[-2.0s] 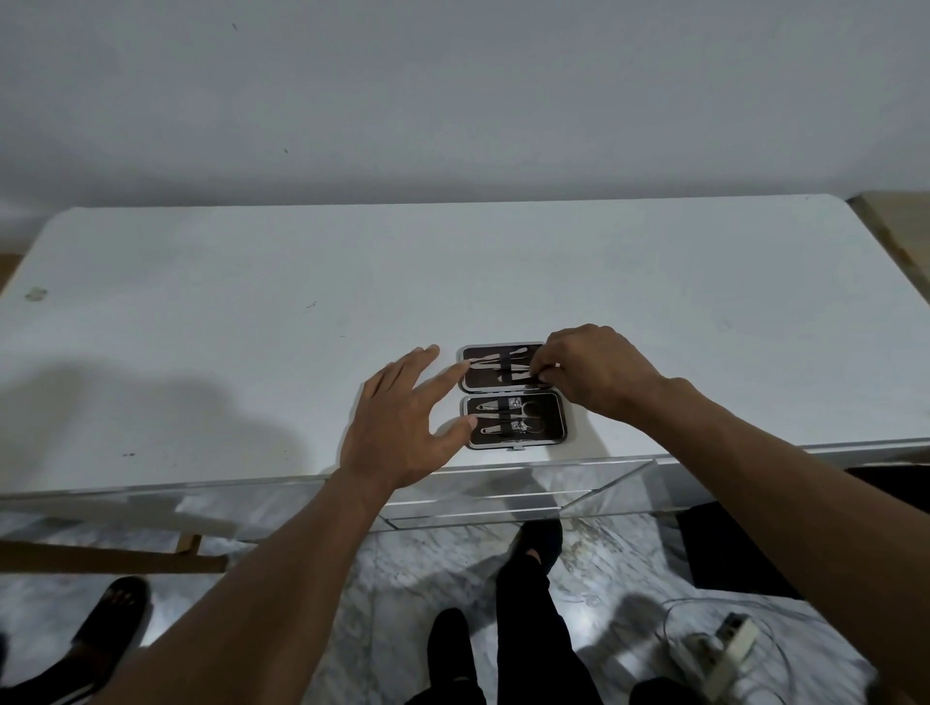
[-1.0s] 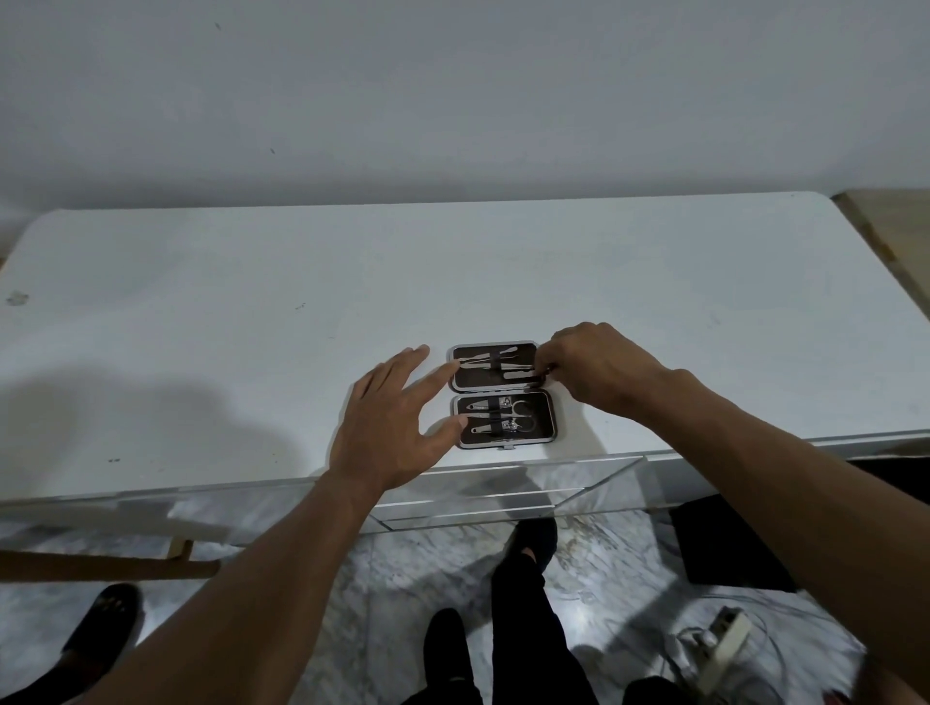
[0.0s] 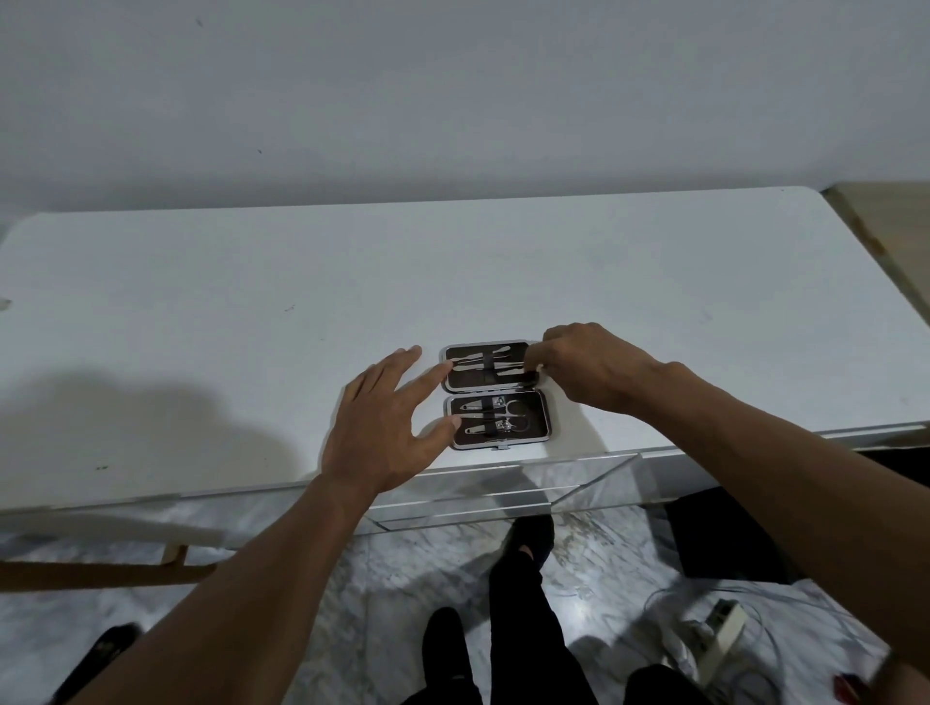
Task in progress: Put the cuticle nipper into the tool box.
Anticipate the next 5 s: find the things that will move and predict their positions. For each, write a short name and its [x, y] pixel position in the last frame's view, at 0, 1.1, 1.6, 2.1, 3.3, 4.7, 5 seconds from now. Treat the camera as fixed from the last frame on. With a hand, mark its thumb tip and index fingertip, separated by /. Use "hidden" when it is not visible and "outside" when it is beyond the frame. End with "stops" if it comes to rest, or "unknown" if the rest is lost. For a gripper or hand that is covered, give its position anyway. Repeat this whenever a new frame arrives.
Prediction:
metal cuticle nipper: [514, 371] [520, 366] [515, 370] [517, 366] [511, 371] [486, 376] [484, 375]
right hand: [559, 362]/[526, 368] [552, 357]/[531, 361] [552, 362]/[530, 372] [548, 356]/[527, 363] [546, 364]/[532, 373] [521, 363]/[514, 372] [520, 363]/[516, 376]

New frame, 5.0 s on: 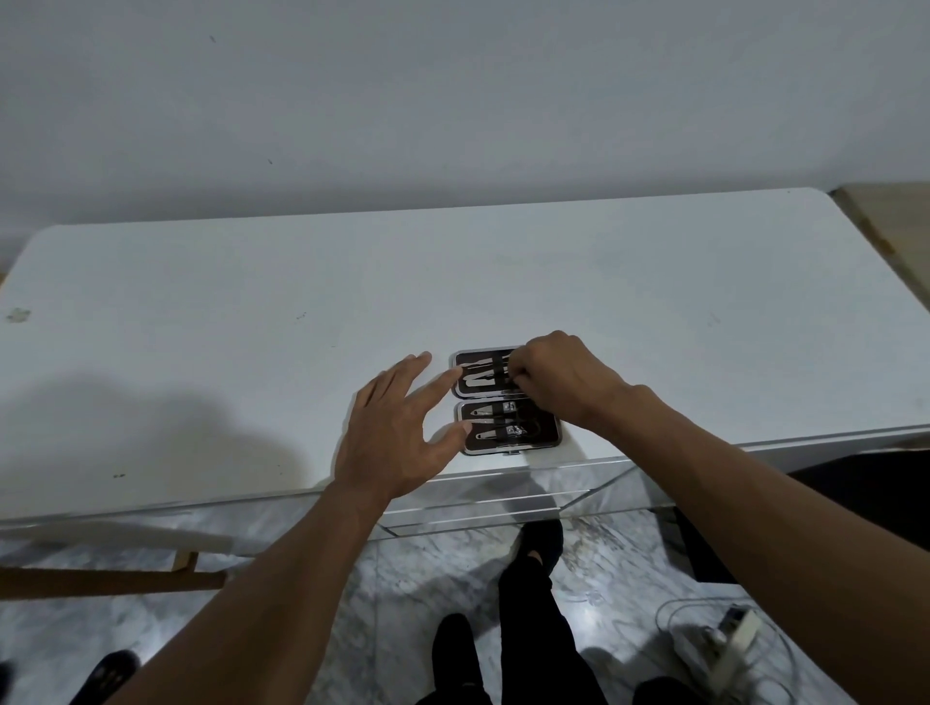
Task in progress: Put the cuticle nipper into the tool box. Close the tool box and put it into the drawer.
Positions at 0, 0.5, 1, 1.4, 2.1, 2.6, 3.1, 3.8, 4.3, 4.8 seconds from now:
white drawer: [496, 486] [496, 486] [496, 486] [496, 486] [496, 486] [496, 486] [496, 486] [491, 493] [500, 566] [514, 682]
left hand: [461, 420]/[453, 367] [463, 420]/[453, 368] [465, 409]/[443, 379] [461, 407]/[466, 384] [471, 396]/[476, 394] [467, 424]/[457, 394] [463, 429]/[456, 404] [485, 538]/[448, 474] [480, 605]/[453, 544] outside/[459, 678]
right hand: [530, 368]/[526, 381] [551, 378]/[544, 358] [550, 398]/[550, 384] [552, 397]/[545, 368] [548, 365]/[546, 389] [543, 417]/[547, 392] [561, 431]/[556, 413] [532, 521]/[547, 460] [551, 581]/[559, 544] outside/[581, 667]

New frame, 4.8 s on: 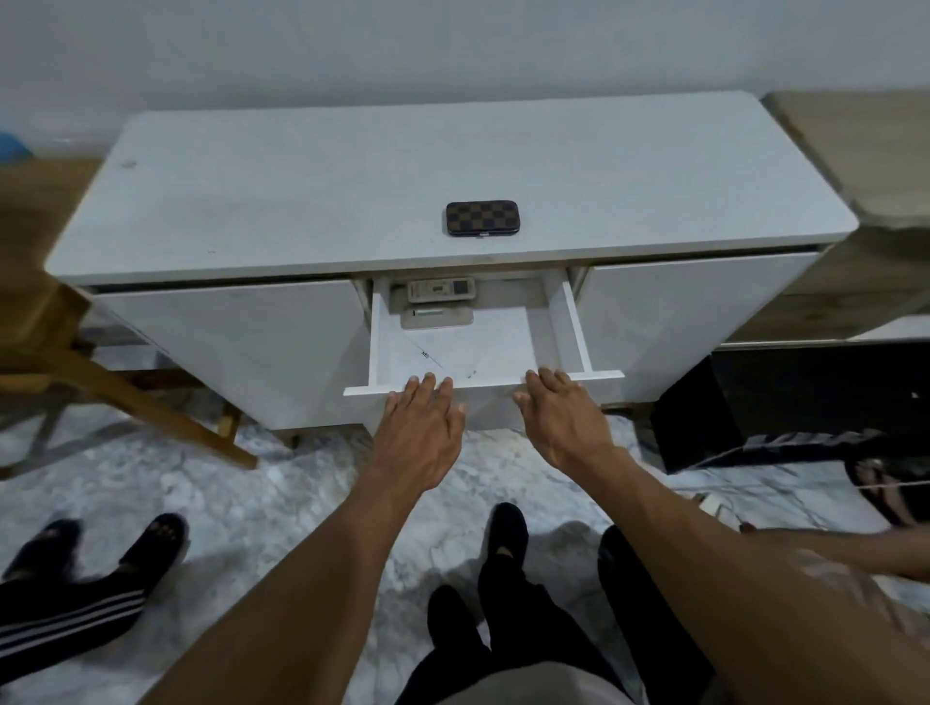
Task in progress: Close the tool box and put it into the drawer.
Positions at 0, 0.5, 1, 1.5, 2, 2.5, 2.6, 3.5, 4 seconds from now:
checkered manicure tool box: [482, 218] [482, 218] [482, 218] [478, 215] [490, 233] [495, 325] [494, 336] [484, 345] [484, 341]
left hand: [455, 403]/[444, 377] [463, 420]/[450, 396] [422, 252]/[410, 251] [429, 224]/[416, 205] [433, 229]/[417, 204] [433, 236]/[415, 211] stops
right hand: [523, 390]/[529, 378] [526, 406]/[539, 415] [503, 254]/[517, 249] [467, 219]/[477, 205] [480, 252]/[495, 231] [485, 343]/[500, 318] [485, 352]/[497, 329] [480, 362]/[480, 331] [479, 351]/[482, 323]

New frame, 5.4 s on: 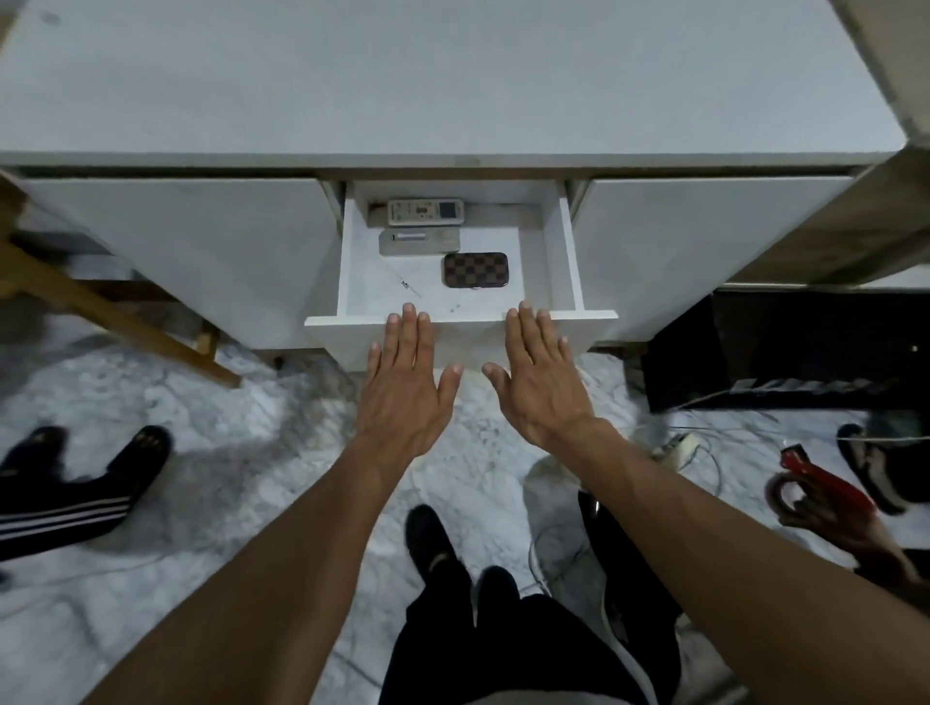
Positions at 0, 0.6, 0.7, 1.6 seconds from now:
white drawer: [462, 337] [458, 236] [457, 225] [456, 205]
left hand: [451, 359]/[418, 312] [447, 242]/[418, 204] [447, 227]/[420, 190] [439, 219]/[407, 185]
right hand: [489, 358]/[516, 310] [482, 246]/[505, 203] [479, 232]/[504, 189] [478, 213]/[507, 177]

